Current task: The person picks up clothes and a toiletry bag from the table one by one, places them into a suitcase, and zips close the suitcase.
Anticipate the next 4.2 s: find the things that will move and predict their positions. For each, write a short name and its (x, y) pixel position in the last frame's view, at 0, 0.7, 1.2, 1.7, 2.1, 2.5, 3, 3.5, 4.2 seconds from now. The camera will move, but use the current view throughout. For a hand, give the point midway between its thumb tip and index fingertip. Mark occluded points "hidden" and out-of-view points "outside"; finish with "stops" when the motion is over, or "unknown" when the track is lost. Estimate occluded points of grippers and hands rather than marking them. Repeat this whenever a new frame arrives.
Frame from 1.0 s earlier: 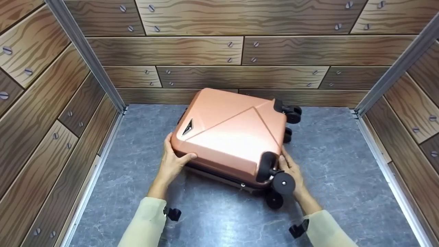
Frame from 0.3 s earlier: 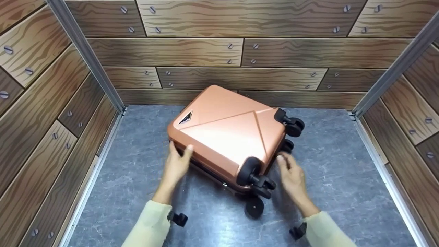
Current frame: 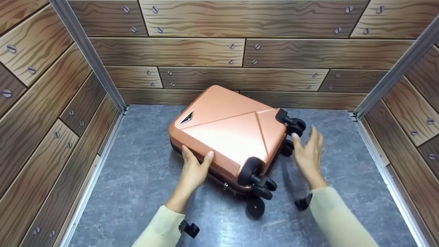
left hand: (204, 151) (201, 146) (197, 142) (200, 132) (202, 137) (212, 147) (206, 140) (192, 146) (209, 185)
right hand: (305, 134) (298, 135) (296, 153) (295, 165) (293, 165) (295, 158) (285, 166) (280, 166) (273, 164)

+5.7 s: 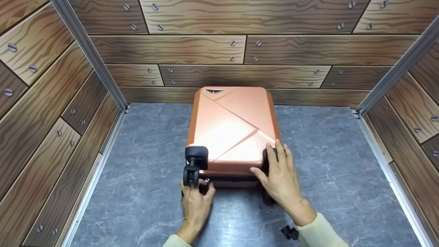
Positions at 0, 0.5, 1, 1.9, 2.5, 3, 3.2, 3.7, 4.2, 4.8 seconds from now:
left hand: (216, 186) (215, 184) (214, 187) (215, 187) (217, 186) (211, 186) (210, 186) (207, 186) (194, 174) unknown

